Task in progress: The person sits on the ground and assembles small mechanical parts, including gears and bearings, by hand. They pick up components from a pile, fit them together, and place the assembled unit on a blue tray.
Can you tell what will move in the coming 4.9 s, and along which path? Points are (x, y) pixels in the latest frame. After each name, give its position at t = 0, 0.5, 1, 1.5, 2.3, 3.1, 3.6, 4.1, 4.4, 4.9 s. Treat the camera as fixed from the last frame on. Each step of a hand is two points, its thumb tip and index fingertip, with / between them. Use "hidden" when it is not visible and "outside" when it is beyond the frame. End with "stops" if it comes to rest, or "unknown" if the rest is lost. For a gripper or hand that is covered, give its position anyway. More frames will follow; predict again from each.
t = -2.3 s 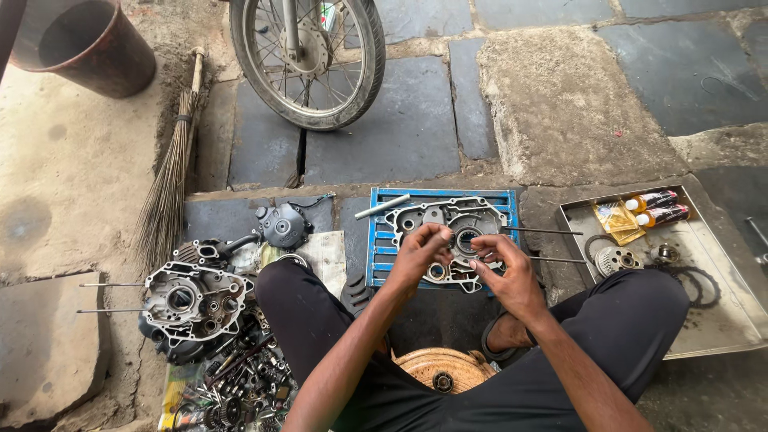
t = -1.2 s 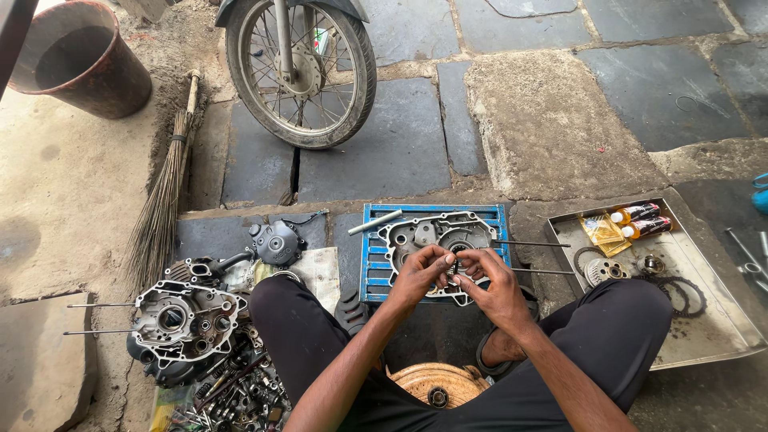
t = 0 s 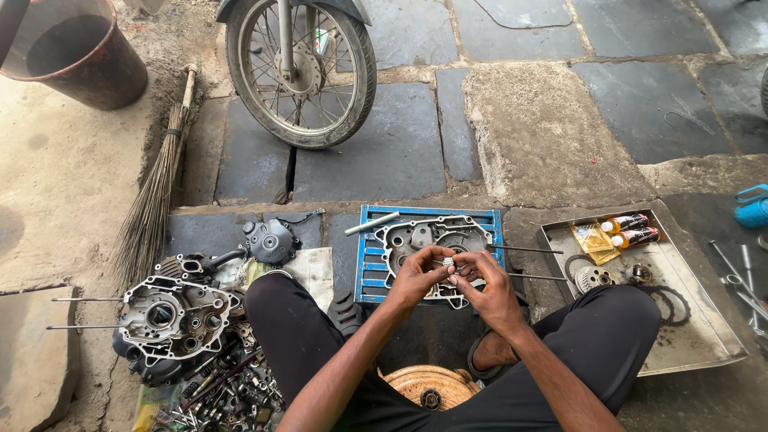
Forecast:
small ribbed cylindrical metal gear: (449, 263) (433, 270) (415, 254) (421, 247) (441, 260) (431, 256) (435, 257) stops
left hand: (451, 267)/(453, 256) (436, 247)/(442, 263) (408, 230)/(423, 241) (423, 246)/(423, 233) (445, 261)/(442, 247) (436, 253)/(432, 244) (434, 260)/(431, 242) (433, 250)/(433, 247) (432, 248)/(436, 253) (437, 255)/(434, 242)
right hand: (452, 280)/(454, 261) (450, 281)/(451, 255) (411, 136)/(419, 80) (455, 86)/(463, 63) (441, 275)/(442, 254) (435, 269)/(437, 251) (436, 269)/(440, 251) (433, 272)/(438, 252) (432, 272)/(440, 256) (437, 268)/(438, 248)

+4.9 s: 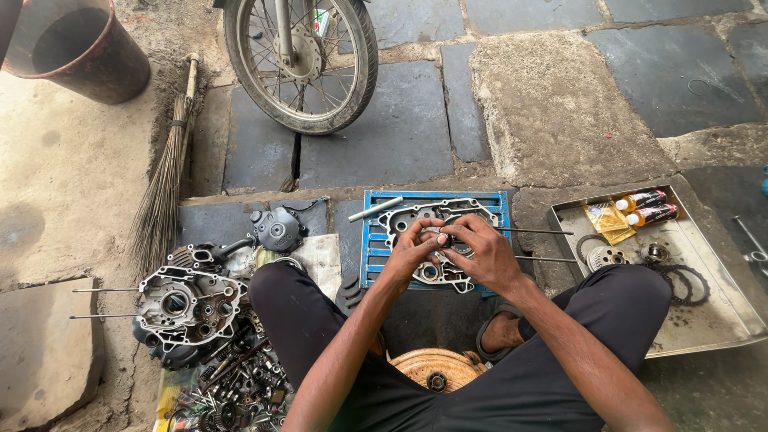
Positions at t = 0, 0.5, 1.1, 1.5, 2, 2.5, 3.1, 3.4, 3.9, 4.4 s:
right hand: (443, 251)/(444, 231) (447, 250)/(442, 227) (453, 238)/(452, 226) (449, 244)/(453, 238) (447, 252)/(441, 245) (445, 256)/(439, 234) (442, 266)/(443, 266) (444, 268)/(439, 270) (448, 262)/(438, 257) (455, 243)/(448, 241)

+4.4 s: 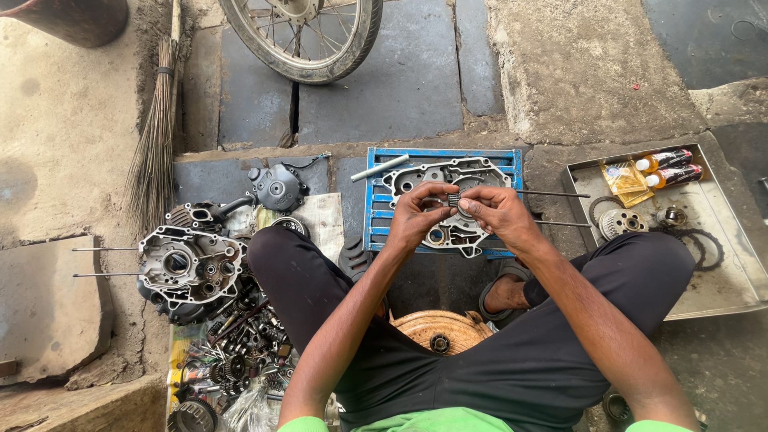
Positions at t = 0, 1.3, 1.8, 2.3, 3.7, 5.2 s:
small ribbed cylindrical metal gear: (454, 199) (457, 198) (457, 200) (221, 260) hidden hidden
left hand: (457, 214)/(456, 193) (458, 211)/(458, 186) (457, 212)/(458, 191) (200, 258)/(221, 252) (284, 382)/(269, 382) (325, 330)/(313, 340)
right hand: (465, 205)/(457, 203) (468, 203)/(463, 201) (468, 200)/(463, 201) (504, 199)/(501, 196) (328, 340)/(319, 334) (331, 353)/(322, 344)

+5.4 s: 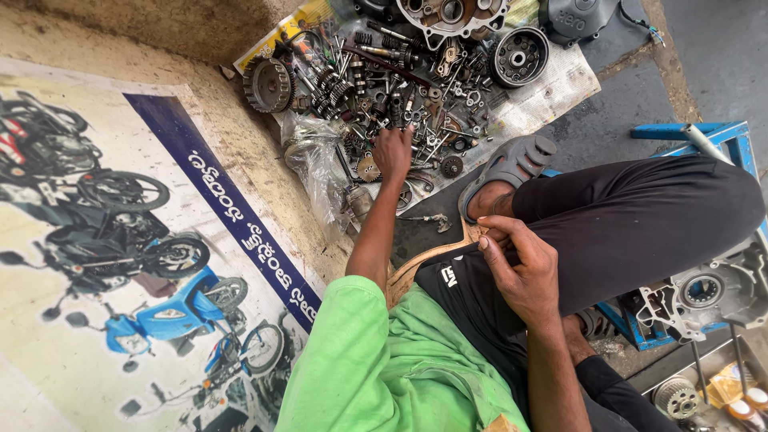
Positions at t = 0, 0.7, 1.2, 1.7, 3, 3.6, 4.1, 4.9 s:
steel transmission shaft with gears: hidden hidden hidden hidden (378, 67) (377, 61) (741, 321) (683, 308)
left hand: (414, 122)/(402, 134) (389, 110)/(366, 97) (356, 96)/(364, 106) (378, 116)/(361, 113) (422, 55)/(387, 28) (382, 58)/(375, 47) (761, 303)/(750, 311) (664, 315)/(706, 298)
right hand: (481, 236)/(483, 219) (470, 250)/(471, 231) (468, 249)/(467, 230) (470, 248)/(469, 229) (455, 253)/(456, 233) (456, 245)/(456, 221) outside (674, 328)/(692, 322)

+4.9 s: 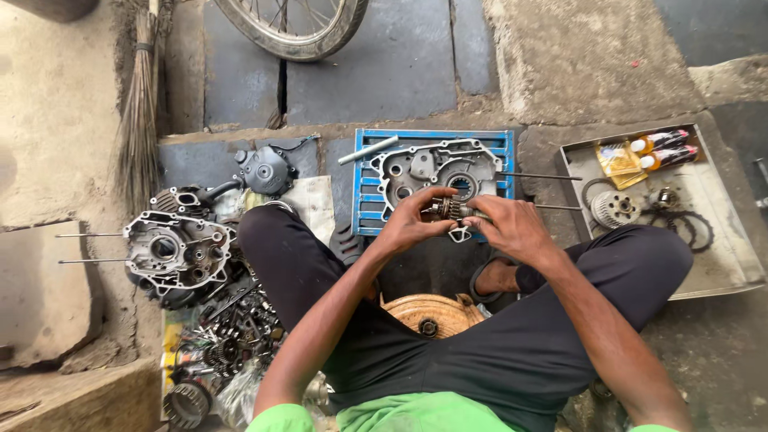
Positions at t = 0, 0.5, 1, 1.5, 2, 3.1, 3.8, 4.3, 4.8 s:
left hand: (452, 225)/(453, 191) (451, 225)/(452, 193) (452, 227)/(453, 194) (454, 232)/(454, 197) (451, 232)/(455, 196) (454, 219)/(450, 190) (447, 207)/(451, 182) (449, 219)/(453, 195) (450, 220)/(453, 198)

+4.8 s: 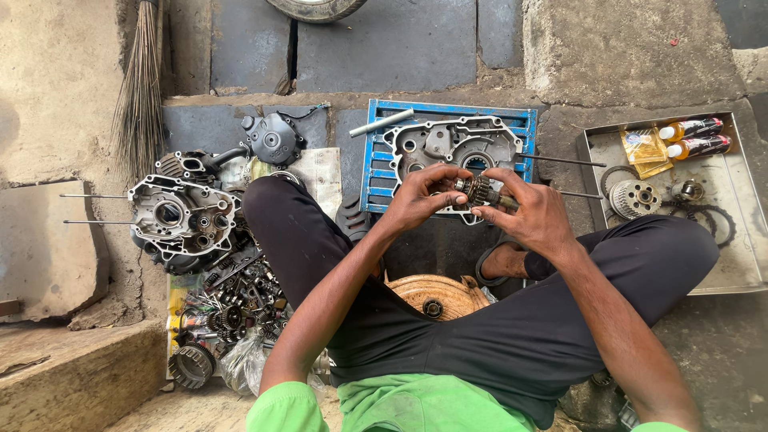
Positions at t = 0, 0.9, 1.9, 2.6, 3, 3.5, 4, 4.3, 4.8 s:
right hand: (475, 214)/(486, 176) (473, 213)/(484, 175) (486, 195)/(486, 196) (486, 193)/(486, 189) (489, 189)/(491, 201) (490, 184)/(494, 204) (486, 183)/(486, 192) (468, 219)/(481, 180) (471, 216)/(477, 176)

